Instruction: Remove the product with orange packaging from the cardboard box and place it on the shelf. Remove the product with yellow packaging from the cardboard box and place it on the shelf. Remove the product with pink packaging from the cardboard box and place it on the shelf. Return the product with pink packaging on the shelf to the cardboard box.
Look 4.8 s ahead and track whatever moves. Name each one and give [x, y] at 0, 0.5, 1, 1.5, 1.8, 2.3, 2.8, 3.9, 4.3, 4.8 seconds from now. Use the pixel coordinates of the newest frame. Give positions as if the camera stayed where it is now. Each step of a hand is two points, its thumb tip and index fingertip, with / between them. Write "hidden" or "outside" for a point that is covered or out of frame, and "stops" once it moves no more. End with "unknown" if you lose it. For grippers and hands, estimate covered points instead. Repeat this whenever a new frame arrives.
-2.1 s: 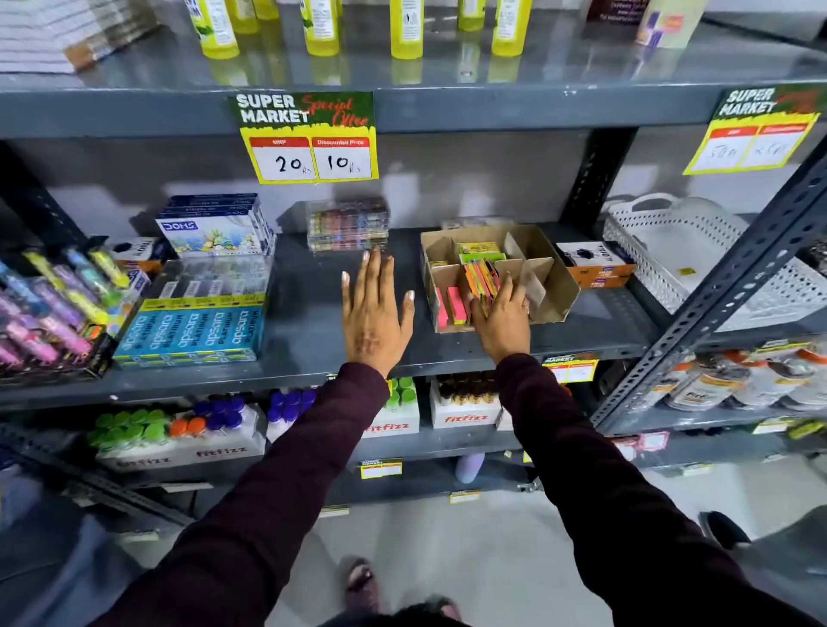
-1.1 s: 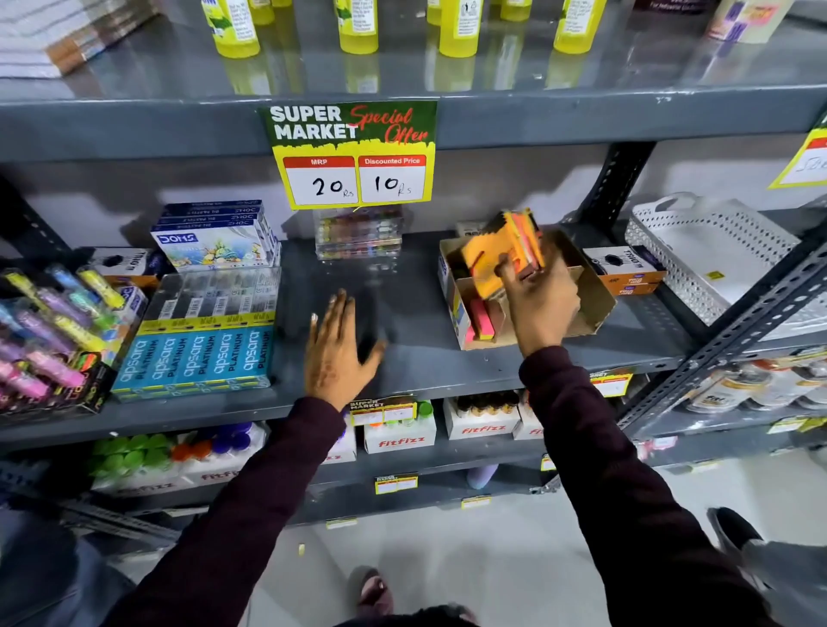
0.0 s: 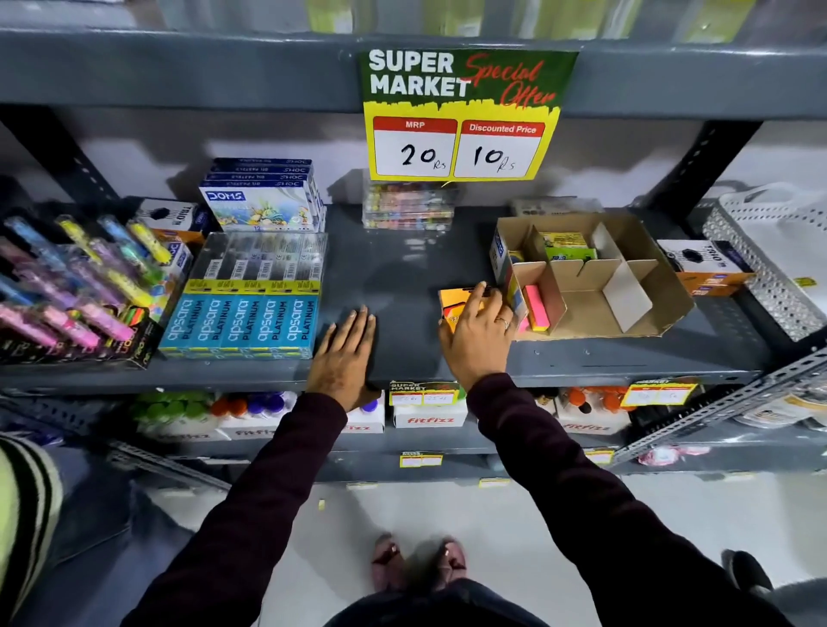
orange sticky note pack: [456, 305] [386, 267] [387, 272] [387, 272] [387, 272] [387, 272] [387, 272] hidden hidden hidden
yellow sticky note pack: hidden [474, 313] [491, 316] [441, 253] [438, 257] [450, 262] [450, 262] [450, 262] [450, 262] hidden
pink sticky note pack: hidden hidden hidden [452, 324] [452, 324] [438, 301] [402, 321] stops
yellow sticky note pack: hidden hidden hidden hidden hidden hidden hidden [485, 317] [451, 305] [440, 261]
left hand: [368, 365]/[368, 311] [388, 379]/[358, 313] stops
right hand: [443, 316]/[486, 283] [378, 277]/[405, 247] [419, 295]/[454, 271] [431, 269]/[454, 245] [433, 264]/[456, 247] [426, 320]/[457, 287] [407, 314]/[445, 291] [405, 289]/[446, 265] [451, 314]/[476, 282] [428, 275]/[465, 244]

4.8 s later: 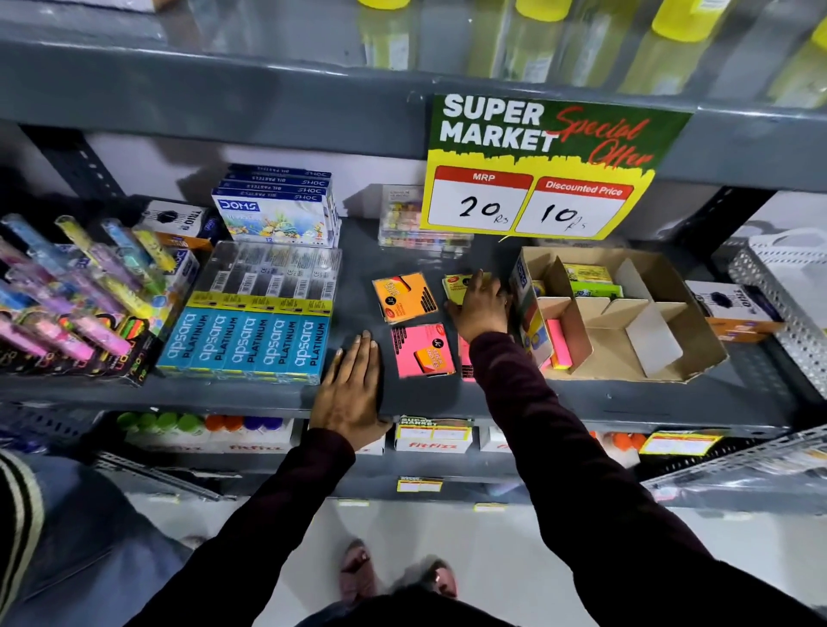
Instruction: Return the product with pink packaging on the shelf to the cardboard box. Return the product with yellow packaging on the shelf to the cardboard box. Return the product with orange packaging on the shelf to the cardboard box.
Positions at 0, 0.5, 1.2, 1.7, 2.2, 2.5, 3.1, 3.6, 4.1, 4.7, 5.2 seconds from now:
yellow sticky note pack: [459, 288] [471, 294] [471, 294] [471, 294] [471, 294] [471, 294] [471, 294] [469, 289] [624, 319] [606, 339] [610, 347]
pink sticky note pack: [467, 357] [472, 349] [409, 343] [417, 349] [642, 325] [619, 339] [630, 376] stops
right hand: [446, 302]/[485, 272] [457, 361]/[500, 333] [392, 358]/[444, 308] [396, 368]/[456, 315] [585, 338]/[683, 317] [579, 350]/[613, 334] [527, 295]/[551, 273] [446, 308]/[494, 287] [593, 334]/[664, 330] [589, 354]/[613, 337] [529, 303]/[543, 293]

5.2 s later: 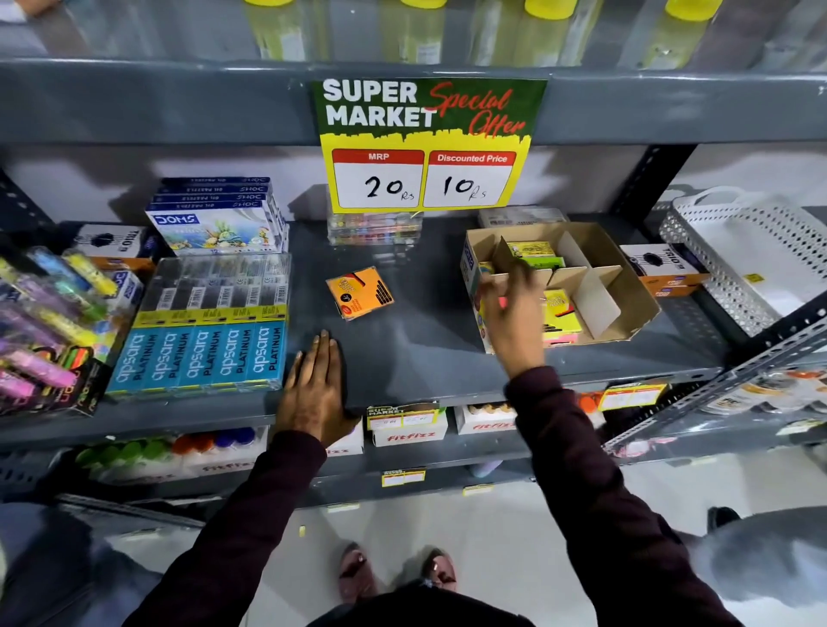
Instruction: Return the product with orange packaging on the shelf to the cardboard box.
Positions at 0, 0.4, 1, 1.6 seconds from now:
orange sticky note pack: [359, 292] [358, 292] [406, 290] [554, 303]
right hand: [475, 282]/[488, 271] [343, 320]/[382, 292] [399, 328]/[445, 277] [539, 318]/[560, 299]

